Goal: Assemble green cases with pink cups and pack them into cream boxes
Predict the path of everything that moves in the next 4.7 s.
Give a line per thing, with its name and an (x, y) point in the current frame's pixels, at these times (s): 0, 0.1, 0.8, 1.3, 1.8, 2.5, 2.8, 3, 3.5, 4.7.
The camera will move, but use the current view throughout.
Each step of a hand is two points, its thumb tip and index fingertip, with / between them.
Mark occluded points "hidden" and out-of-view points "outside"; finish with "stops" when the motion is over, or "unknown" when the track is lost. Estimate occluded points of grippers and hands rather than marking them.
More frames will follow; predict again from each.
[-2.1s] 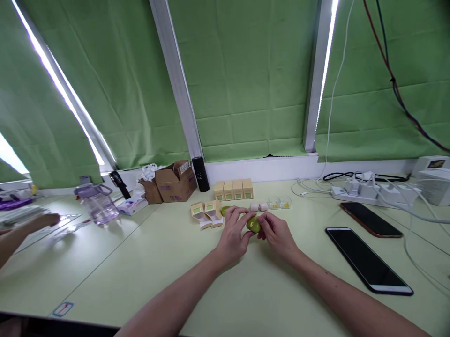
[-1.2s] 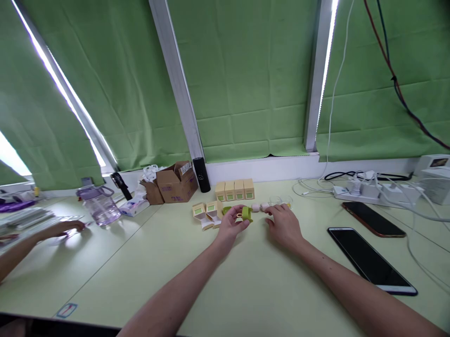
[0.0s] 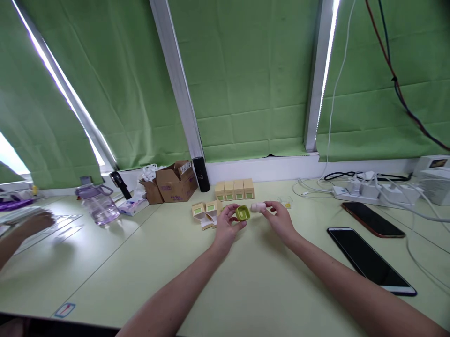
green case: (243, 213) (243, 213) (244, 214) (245, 215) (246, 215) (252, 219) stops
pink cup: (262, 207) (260, 208) (260, 216) (263, 217) (260, 215) (259, 218) (260, 219) (260, 219) (260, 219) (257, 220)
left hand: (248, 222)/(239, 208) (248, 222)/(239, 208) (249, 223)/(241, 208) (248, 224)/(242, 208) (247, 225)/(245, 208) (253, 228)/(253, 210) (255, 229)/(254, 212) (255, 229)/(254, 212) (257, 229)/(254, 214) (257, 220)/(260, 210)
right hand: (261, 207)/(261, 206) (261, 207)/(258, 208) (258, 219)/(260, 212) (259, 220)/(259, 212) (259, 214)/(259, 212) (258, 216)/(256, 218) (258, 216)/(256, 219) (258, 216)/(256, 220) (259, 215)/(256, 220) (260, 224)/(252, 214)

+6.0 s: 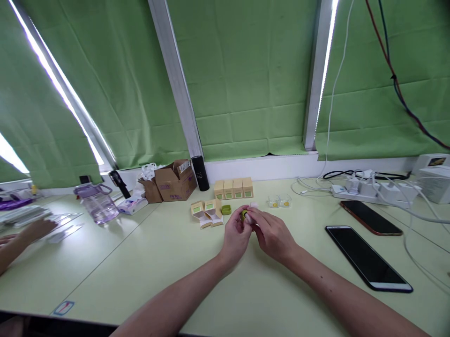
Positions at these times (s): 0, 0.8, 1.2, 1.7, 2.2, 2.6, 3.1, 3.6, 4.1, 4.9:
pink cup: (248, 218) (251, 219) (250, 219) (249, 219) (249, 218) (249, 217) (249, 217) (250, 217) (251, 217) (255, 209)
right hand: (256, 222)/(246, 213) (257, 224)/(247, 212) (256, 223)/(247, 215) (255, 222)/(247, 215) (255, 222)/(247, 215) (255, 222)/(246, 214) (256, 225)/(253, 207) (258, 223)/(254, 210) (257, 224)/(252, 211) (258, 214)/(257, 210)

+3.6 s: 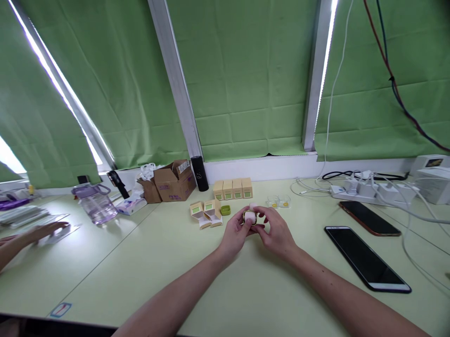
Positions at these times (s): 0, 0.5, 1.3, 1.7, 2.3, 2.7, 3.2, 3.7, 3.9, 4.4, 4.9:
green case: (249, 216) (249, 217) (252, 215) (254, 220) (250, 216) (247, 213) (246, 212) (246, 212) (245, 211) (241, 208) (238, 205)
pink cup: (250, 217) (250, 218) (254, 210) (253, 210) (253, 210) (251, 216) (250, 216) (251, 217) (248, 215) (245, 212) (242, 210)
clear plastic cover with yellow sticker: (284, 202) (284, 202) (284, 202) (284, 202) (284, 202) (284, 202) (284, 202) (283, 206) (273, 211) (256, 225) (256, 216)
left hand: (253, 218)/(251, 206) (255, 218)/(256, 211) (244, 217)/(243, 205) (248, 225)/(255, 212) (252, 223)/(250, 210) (248, 213)/(249, 214) (245, 210)/(247, 219) (246, 211)/(248, 218) (244, 209)/(246, 215) (240, 208)/(243, 214) (235, 205)/(240, 211)
right hand: (258, 223)/(253, 210) (257, 225)/(252, 212) (258, 214)/(256, 210) (258, 212)/(255, 218) (261, 211)/(259, 222) (260, 212)/(258, 221) (286, 207)/(284, 197) (290, 207)/(287, 207) (281, 209)/(277, 207) (263, 231)/(259, 215) (259, 220)/(257, 212)

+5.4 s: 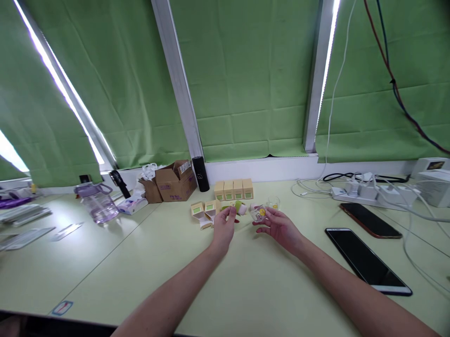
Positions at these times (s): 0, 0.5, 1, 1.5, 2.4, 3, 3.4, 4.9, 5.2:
green case: (238, 205) (241, 207) (244, 212) (248, 213) (252, 217) (253, 215) (253, 214) (252, 220) (252, 220)
pink cup: (243, 210) (245, 212) (249, 215) (251, 218) hidden hidden hidden hidden hidden
clear plastic cover with yellow sticker: (259, 213) (254, 217) (253, 220) (253, 220) (252, 224) (253, 222) (254, 219) stops
left hand: (235, 206)/(240, 212) (238, 207)/(243, 214) (242, 210)/(246, 216) (247, 213)/(249, 215) (249, 216)/(248, 211) (252, 222)/(250, 211) (251, 221)/(248, 211) (256, 228)/(251, 210) (253, 229)/(252, 213)
right hand: (265, 212)/(258, 210) (260, 220)/(257, 210) (259, 221)/(255, 211) (259, 221)/(255, 212) (253, 227)/(253, 212) (256, 219)/(256, 210) (257, 217)/(256, 210) (256, 224)/(261, 204) (258, 222)/(262, 204)

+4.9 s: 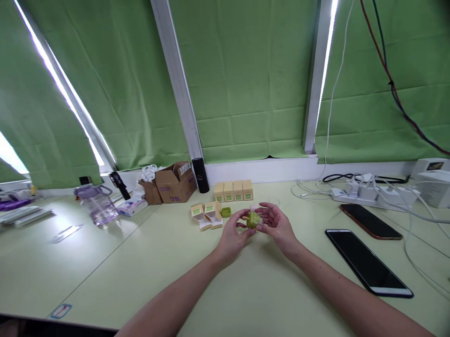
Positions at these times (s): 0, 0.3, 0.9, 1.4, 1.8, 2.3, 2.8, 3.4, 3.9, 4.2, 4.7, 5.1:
green case: (252, 222) (252, 222) (253, 228) (252, 230) stops
clear plastic cover with yellow sticker: (255, 217) (254, 217) (254, 235) (254, 238) stops
cream box: (212, 213) (212, 213) (212, 213) (212, 213) (212, 206) (212, 207) (229, 197) (258, 205) (264, 203) (261, 211) (254, 217) (244, 218)
left hand: (256, 230)/(251, 212) (254, 231)/(252, 214) (254, 238)/(256, 222) (254, 236)/(253, 221) (220, 215)/(219, 218) (214, 220)/(217, 225) (229, 214)/(238, 215) (255, 239)/(264, 237) (252, 221)/(247, 200) (250, 216)/(253, 200) (246, 219)/(246, 216) (251, 224)/(239, 209)
right hand: (256, 226)/(261, 206) (258, 224)/(262, 206) (267, 213)/(269, 206) (267, 213)/(269, 207) (267, 213)/(268, 206) (266, 214)/(267, 207) (261, 214)/(262, 208) (259, 214)/(259, 207) (264, 216)/(265, 206) (266, 221)/(267, 203) (271, 215)/(273, 199) (270, 215)/(269, 201)

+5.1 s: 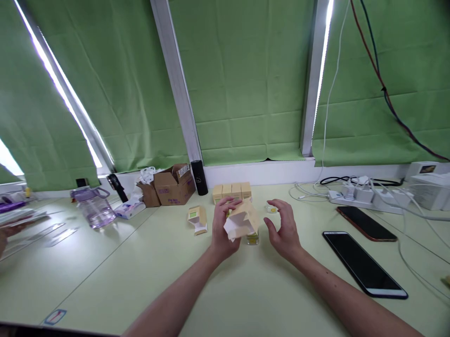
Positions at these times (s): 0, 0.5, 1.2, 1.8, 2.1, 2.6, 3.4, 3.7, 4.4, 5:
cream box: (243, 220) (242, 203) (248, 208) (249, 212) stops
left hand: (249, 227)/(238, 211) (239, 211)/(236, 199) (243, 214)/(238, 205) (249, 224)/(244, 206) (248, 221)/(244, 205) (246, 220)/(245, 207) (250, 222)/(247, 209) (249, 222)/(247, 209) (257, 240)/(247, 203) (252, 229)/(245, 205)
right hand: (268, 217)/(267, 203) (266, 220)/(265, 205) (262, 224)/(254, 213) (263, 221)/(255, 209) (260, 223)/(254, 209) (259, 222)/(254, 209) (260, 220)/(257, 212) (261, 219)/(257, 212) (261, 217)/(259, 207) (261, 219)/(256, 207)

